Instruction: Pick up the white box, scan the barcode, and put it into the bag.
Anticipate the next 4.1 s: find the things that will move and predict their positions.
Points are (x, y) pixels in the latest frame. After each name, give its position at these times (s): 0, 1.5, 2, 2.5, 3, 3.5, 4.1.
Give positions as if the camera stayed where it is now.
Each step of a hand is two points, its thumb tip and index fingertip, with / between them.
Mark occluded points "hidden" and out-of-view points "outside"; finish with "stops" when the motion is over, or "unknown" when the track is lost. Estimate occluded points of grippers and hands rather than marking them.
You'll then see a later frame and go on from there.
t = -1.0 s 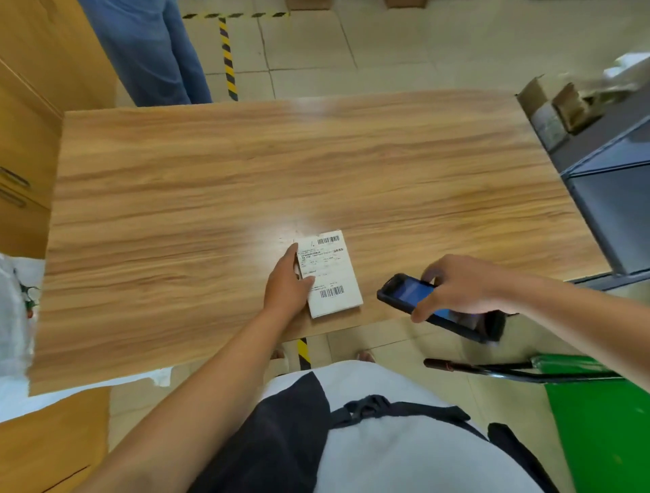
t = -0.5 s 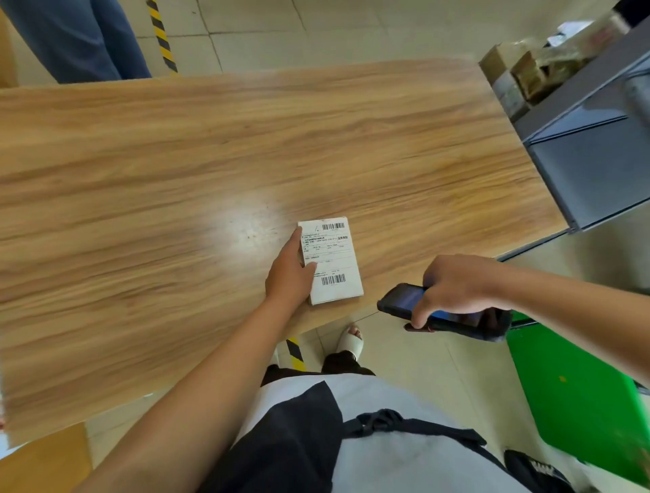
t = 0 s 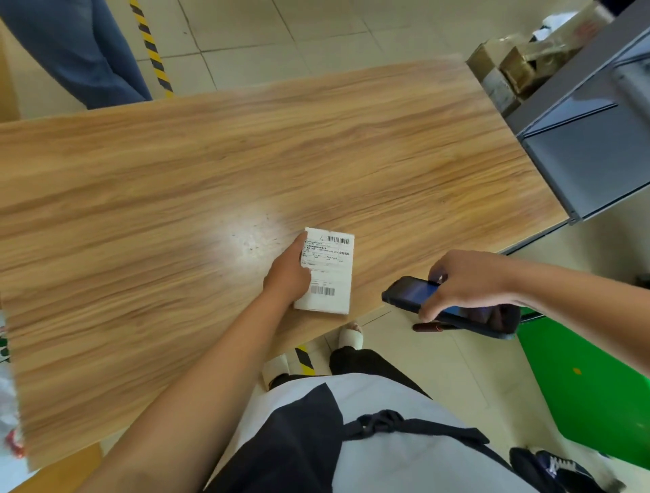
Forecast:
white box with barcode label: (326, 270) outside outside outside outside hidden hidden
black handheld barcode scanner: (451, 307) (158, 322) outside (53, 388) (199, 285) (436, 236) (490, 214)
left hand: (298, 270)/(305, 230) outside outside outside (82, 278)/(80, 256) (354, 216)/(360, 204) (389, 241)/(393, 234)
right hand: (419, 320)/(440, 306) (115, 331)/(138, 283) outside (2, 404)/(50, 337) (172, 280)/(188, 245) (429, 220)/(429, 209) (476, 213)/(494, 205)

